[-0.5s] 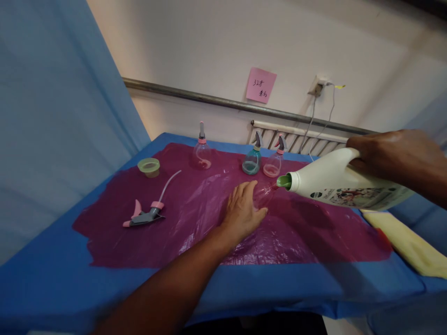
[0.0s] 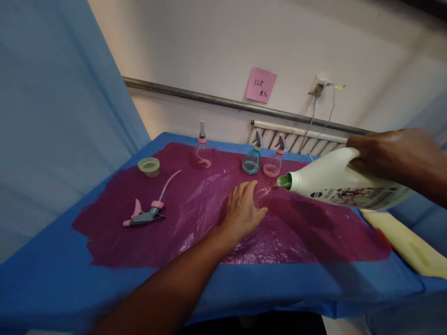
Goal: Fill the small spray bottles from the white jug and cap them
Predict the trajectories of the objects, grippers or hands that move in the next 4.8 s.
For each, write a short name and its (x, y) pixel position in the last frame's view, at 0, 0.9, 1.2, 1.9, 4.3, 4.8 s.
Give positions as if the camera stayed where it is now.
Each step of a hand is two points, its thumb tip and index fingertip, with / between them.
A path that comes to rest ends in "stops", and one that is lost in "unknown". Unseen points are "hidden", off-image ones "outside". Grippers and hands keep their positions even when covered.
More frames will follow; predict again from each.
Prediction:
white jug with green spout: (347, 182) (348, 180) (347, 181) hidden hidden (318, 185)
left hand: (263, 209)/(257, 183) (262, 209)/(257, 183) (262, 208)/(258, 183) (260, 208)/(257, 182) (259, 197)/(241, 178) (265, 210)/(249, 185)

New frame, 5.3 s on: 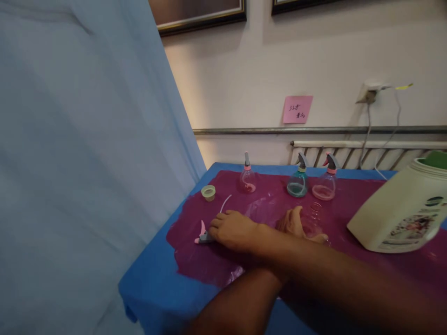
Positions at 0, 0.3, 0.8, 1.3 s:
clear pink bottle body: (312, 225) (308, 223) (307, 220) (307, 218)
grey and pink spray head with tube: (206, 236) (208, 233) (304, 160) (343, 159)
right hand: (217, 237)/(216, 239) (211, 238)/(215, 237) (302, 181)/(301, 164) (339, 173)/(337, 161)

